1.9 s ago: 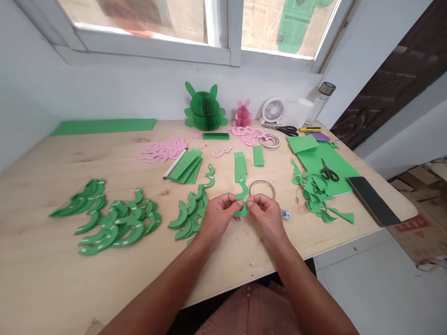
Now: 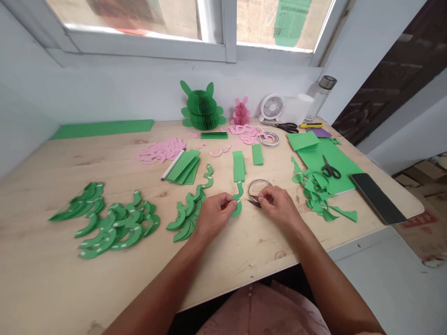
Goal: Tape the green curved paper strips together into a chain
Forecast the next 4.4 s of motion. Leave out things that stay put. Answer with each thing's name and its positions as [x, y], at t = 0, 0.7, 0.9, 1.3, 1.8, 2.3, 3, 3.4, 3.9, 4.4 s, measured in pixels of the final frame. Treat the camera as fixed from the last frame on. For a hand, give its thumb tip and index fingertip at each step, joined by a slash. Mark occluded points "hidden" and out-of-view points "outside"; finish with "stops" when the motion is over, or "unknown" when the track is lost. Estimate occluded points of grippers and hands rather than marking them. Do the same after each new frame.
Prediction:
small thread snips: [256, 202] [258, 202] [258, 202] [253, 208] [252, 210] [251, 212] [250, 203] stops
left hand: [238, 203]/[234, 209] [230, 202]/[230, 202] [230, 198]/[231, 193] [248, 206]/[248, 207] [247, 206]/[246, 210] [247, 207]/[247, 212] [247, 204]/[247, 206] [247, 206]/[247, 210] [244, 207]/[247, 209] [244, 208]/[246, 211]
right hand: [262, 199]/[259, 202] [261, 198]/[260, 201] [260, 198]/[259, 202] [254, 204]/[255, 208] [253, 208]/[252, 209] [251, 208]/[253, 210] [254, 206]/[251, 208] stops

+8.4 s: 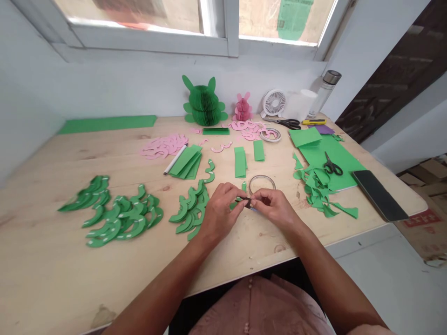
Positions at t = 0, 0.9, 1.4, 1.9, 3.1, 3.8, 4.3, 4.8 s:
small thread snips: [248, 203] [242, 213] [254, 196] [263, 189] [271, 193] stops
left hand: [244, 200]/[247, 199] [236, 193]/[237, 197] [238, 190]/[242, 190] [233, 187]/[231, 196] [248, 200]/[248, 199] [235, 191]/[232, 205] [238, 190]/[228, 210] [237, 191]/[228, 207]
right hand: [252, 203]/[249, 206] [249, 211]/[248, 216] [256, 196]/[256, 200] [265, 187]/[264, 190] [280, 194]/[276, 192] stops

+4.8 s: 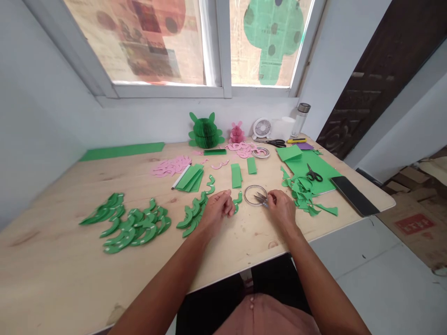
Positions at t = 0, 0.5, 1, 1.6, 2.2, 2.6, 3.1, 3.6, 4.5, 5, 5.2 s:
small thread snips: [263, 199] [263, 199] [262, 198] [262, 199] [262, 199] [262, 198] [264, 199] [264, 199] [278, 187] [277, 185] [284, 186]
thin tape roll: [256, 195] [256, 195] [256, 195] [256, 195] [256, 195] [256, 195] [256, 195] [256, 195] [255, 194] [252, 184] [254, 185]
left hand: [233, 192]/[226, 206] [230, 191]/[229, 199] [233, 193]/[233, 193] [235, 194]/[239, 196] [255, 215]/[255, 220] [242, 203]/[241, 215] [245, 195]/[237, 209] [262, 162]/[260, 168] [256, 204]/[258, 207] [254, 196]/[258, 197] [257, 198]/[260, 199]
right hand: [272, 196]/[268, 197] [272, 195]/[269, 196] [270, 195]/[267, 196] [270, 195]/[267, 196] [270, 196]/[267, 196] [266, 200]/[266, 197] [265, 205]/[266, 197] [266, 204]/[267, 200] [277, 192]/[277, 186] stops

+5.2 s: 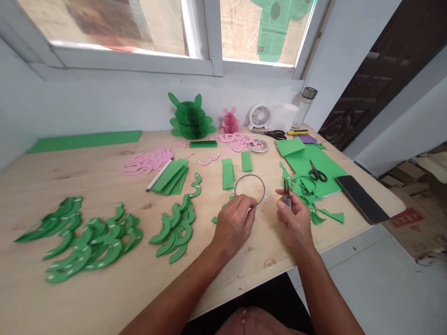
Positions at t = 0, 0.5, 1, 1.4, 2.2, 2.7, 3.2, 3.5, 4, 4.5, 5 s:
small thread snips: [287, 195] [285, 200] [287, 207] [279, 214] [277, 200] [268, 204] stops
left hand: [253, 209]/[257, 210] [257, 212]/[261, 208] [254, 210]/[265, 205] [252, 206]/[257, 201] [255, 205]/[259, 205] stops
right hand: [278, 203]/[278, 193] [272, 206]/[275, 207] [271, 212]/[273, 214] [267, 216]/[263, 214] [276, 206]/[269, 202] [270, 209]/[262, 210] stops

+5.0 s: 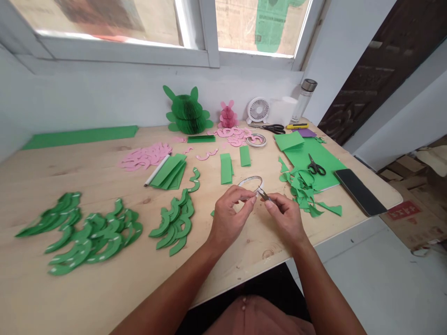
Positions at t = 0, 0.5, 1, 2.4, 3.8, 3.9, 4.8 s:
small thread snips: [265, 196] [265, 195] [266, 196] [265, 197] [270, 195] [272, 194] [277, 201]
thin tape roll: [249, 185] [252, 187] [253, 187] [253, 187] [253, 189] [253, 189] [262, 191]
left hand: [255, 200]/[258, 200] [256, 202]/[261, 203] [256, 202]/[260, 202] [256, 202]/[260, 204] [257, 202]/[260, 205] [256, 201]/[259, 205] [262, 207]/[269, 204]
right hand: [265, 204]/[260, 202] [265, 204]/[260, 200] [267, 202]/[261, 201] [264, 205]/[260, 202] [267, 202]/[263, 199] [269, 201]/[265, 198] [266, 203]/[269, 207]

